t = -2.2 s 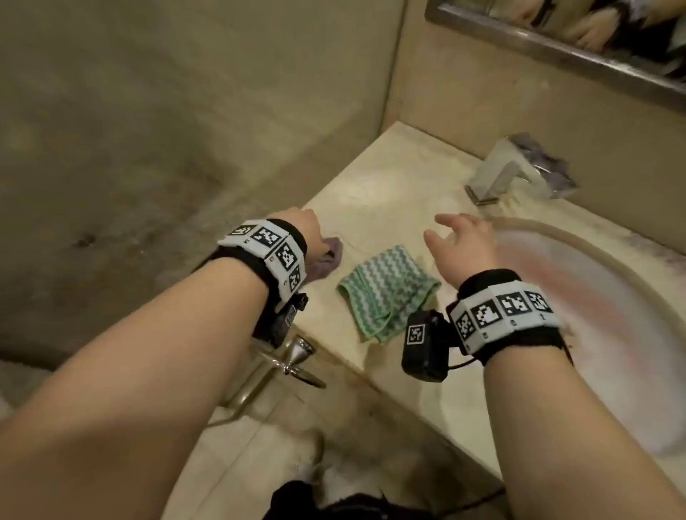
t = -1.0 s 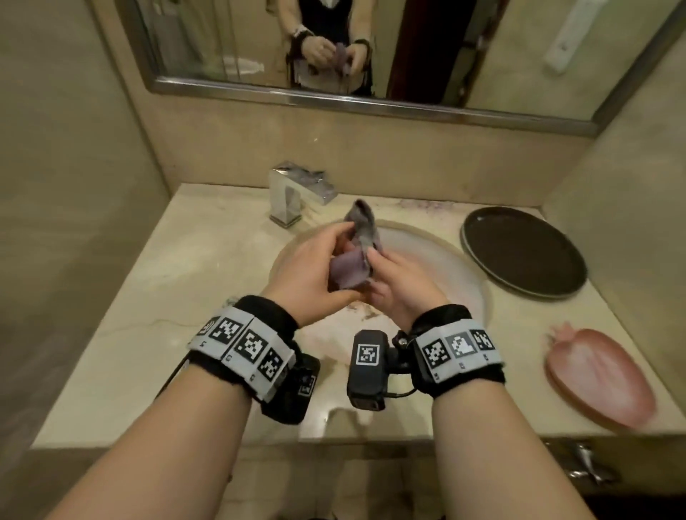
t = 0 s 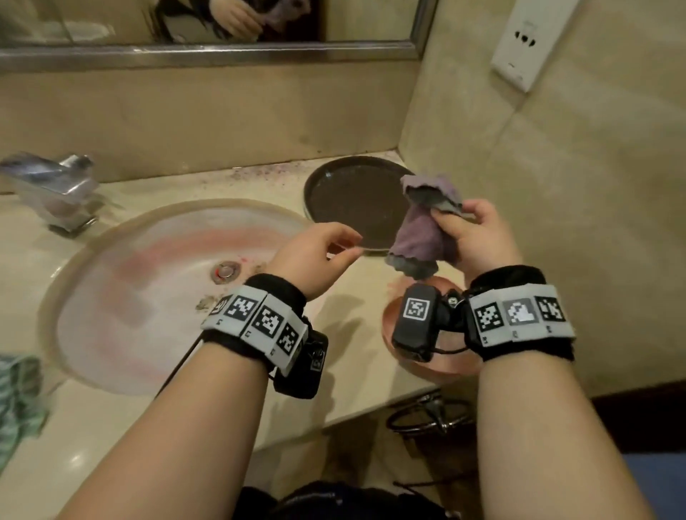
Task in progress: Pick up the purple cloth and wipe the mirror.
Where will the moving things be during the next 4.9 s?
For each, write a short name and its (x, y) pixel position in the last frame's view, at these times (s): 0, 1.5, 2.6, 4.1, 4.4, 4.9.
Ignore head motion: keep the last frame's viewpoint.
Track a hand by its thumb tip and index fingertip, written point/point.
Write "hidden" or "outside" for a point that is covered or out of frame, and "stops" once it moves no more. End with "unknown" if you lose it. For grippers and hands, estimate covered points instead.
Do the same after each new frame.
purple cloth: (422, 226) (427, 302) (427, 201) outside outside outside
left hand: (362, 245)/(363, 235) (410, 248)/(410, 246) (354, 189)/(359, 186) outside outside outside
right hand: (430, 207)/(445, 205) (442, 300)/(441, 292) (439, 186)/(436, 173) outside outside outside

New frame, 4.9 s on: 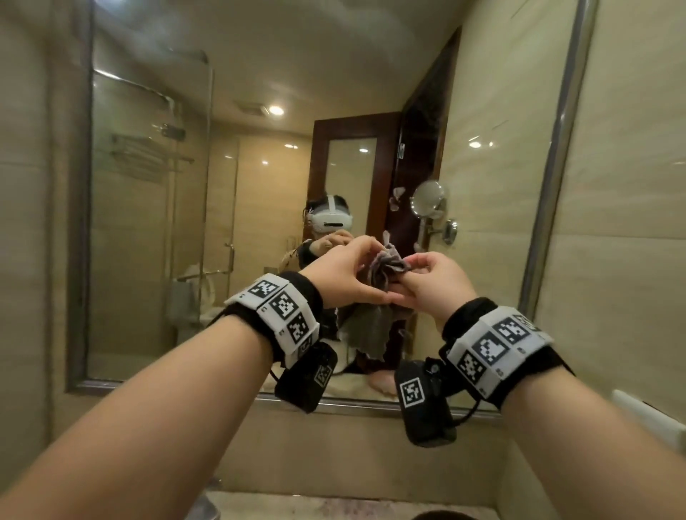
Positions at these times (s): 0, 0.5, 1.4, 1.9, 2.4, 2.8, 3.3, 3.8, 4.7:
purple cloth: (379, 292) (355, 295) (385, 278) (396, 248) (401, 228) (393, 233) (384, 211) (382, 199) (480, 209)
left hand: (394, 298)/(390, 255) (348, 282)/(355, 248) (386, 267)/(367, 235) (372, 224)/(386, 230) (409, 220)/(384, 202) (379, 220)/(376, 202) (366, 212)/(371, 196) (379, 217)/(374, 182) (478, 223)/(479, 188)
right hand: (386, 278)/(397, 266) (363, 267)/(374, 263) (382, 240)/(386, 242) (412, 217)/(416, 221) (404, 199)/(408, 203) (397, 202)/(403, 200) (400, 191)/(408, 182) (382, 218)/(391, 185) (474, 226)/(492, 196)

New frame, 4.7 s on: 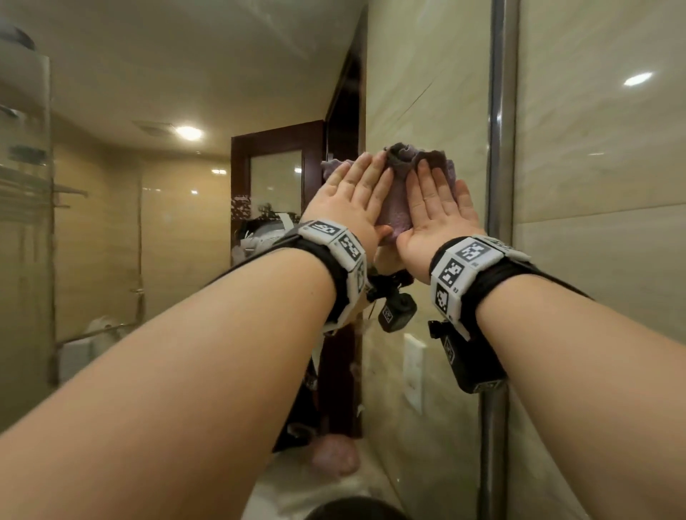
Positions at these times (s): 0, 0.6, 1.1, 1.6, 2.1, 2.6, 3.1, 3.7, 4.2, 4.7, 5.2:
purple cloth: (397, 193) (434, 212) (284, 205) (172, 220) (233, 231) (368, 240) (443, 256) (313, 243) (152, 232) (145, 274) (253, 279)
left hand: (397, 217)/(389, 158) (433, 236)/(430, 179) (282, 235)/(269, 171) (170, 256)/(151, 187) (229, 263)/(211, 198) (367, 271)/(356, 209) (442, 284)/(440, 228) (309, 276)/(301, 212) (150, 269)/(130, 201) (146, 312)/(117, 246) (250, 316)/(235, 249)
right hand: (392, 223)/(413, 171) (429, 245)/(451, 189) (280, 241)/(299, 174) (173, 259)/(186, 189) (241, 267)/(247, 201) (370, 275)/(383, 218) (440, 289)/(459, 236) (317, 285)/(328, 217) (153, 274)/(166, 198) (159, 317)/(158, 243) (259, 315)/(270, 251)

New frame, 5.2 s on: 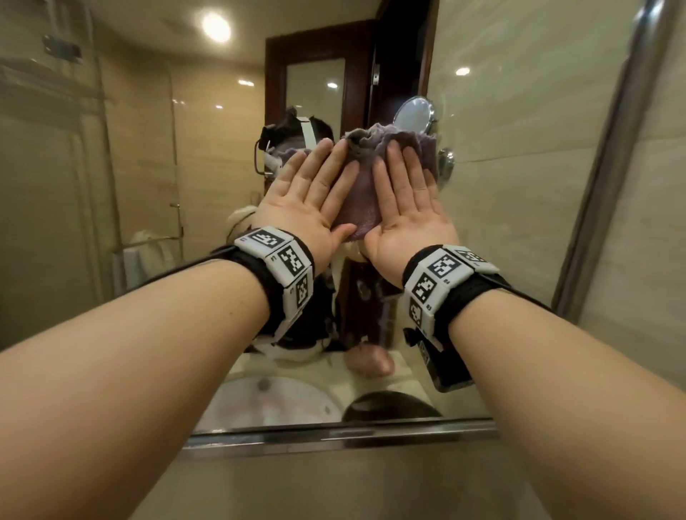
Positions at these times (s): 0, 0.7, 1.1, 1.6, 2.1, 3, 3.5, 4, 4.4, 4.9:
purple cloth: (363, 180) (527, 203) (541, 212) (439, 214) (306, 227) (349, 256) (480, 264) (529, 270) (463, 268) (302, 273)
left hand: (359, 216)/(351, 146) (517, 229)/(529, 170) (533, 241)/(544, 182) (428, 247)/(432, 182) (298, 261)/(287, 203) (346, 291)/(332, 234) (471, 295)/(476, 240) (518, 298)/(531, 244) (447, 301)/(462, 244) (287, 309)/(285, 252)
right hand: (366, 217)/(378, 152) (513, 235)/(541, 183) (531, 246)/(561, 192) (438, 252)/(456, 188) (317, 270)/(321, 207) (360, 299)/(363, 238) (480, 300)/(493, 248) (527, 301)/(550, 256) (460, 309)/(481, 258) (310, 319)/(323, 256)

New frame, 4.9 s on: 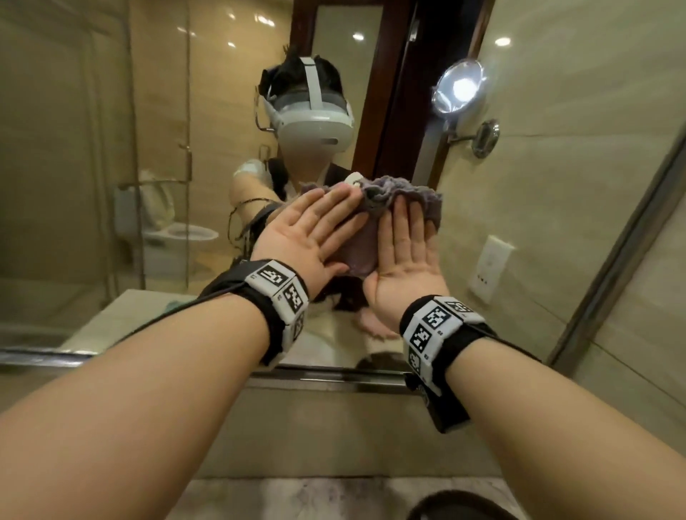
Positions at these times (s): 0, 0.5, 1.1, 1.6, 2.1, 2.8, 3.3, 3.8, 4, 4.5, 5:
purple cloth: (372, 223) (333, 241) (374, 256) (484, 277) (566, 294) (495, 294) (383, 283) (332, 291) (355, 299) (465, 316) (537, 326)
left hand: (355, 256)/(363, 199) (321, 274)/(323, 217) (363, 290)/(364, 234) (472, 305)/(482, 255) (549, 319)/(572, 276) (471, 317)/(496, 272) (362, 318)/(377, 270) (314, 320)/(323, 270) (334, 323)/(347, 276) (442, 338)/(461, 295) (514, 350)/(540, 309)
right hand: (370, 270)/(391, 209) (333, 290)/(349, 235) (377, 299)/(381, 245) (474, 312)/(490, 263) (551, 316)/(585, 284) (485, 323)/(514, 281) (386, 322)/(397, 271) (338, 331)/(348, 283) (355, 339)/(368, 292) (456, 345)/(478, 307) (522, 356)/(550, 317)

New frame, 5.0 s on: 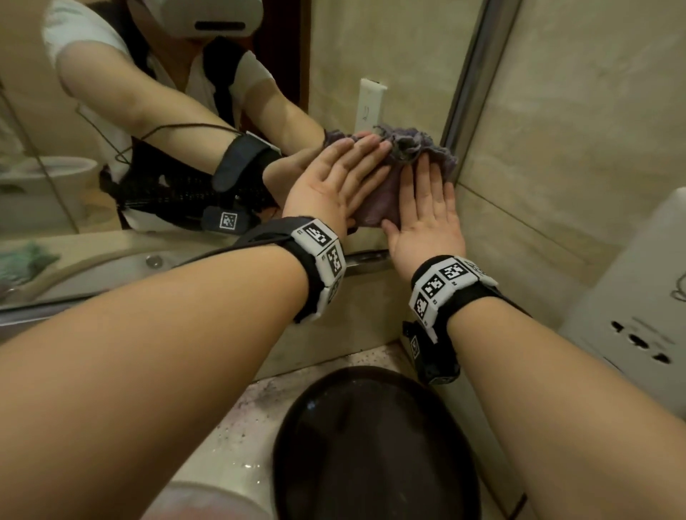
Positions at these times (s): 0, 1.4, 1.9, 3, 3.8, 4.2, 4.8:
purple cloth: (391, 175) (113, 202) (182, 220) (379, 246) (299, 264) (217, 279) (46, 308)
left hand: (365, 211)/(388, 149) (90, 250)/(64, 176) (131, 267)/(158, 203) (355, 267)/(376, 237) (282, 277)/(285, 264) (192, 290)/(202, 274) (14, 323)/(32, 305)
right hand: (382, 217)/(408, 162) (177, 247)/(132, 183) (220, 267)/(196, 216) (390, 259)/(389, 246) (312, 278)/(315, 255) (232, 291)/(236, 267) (62, 315)/(72, 284)

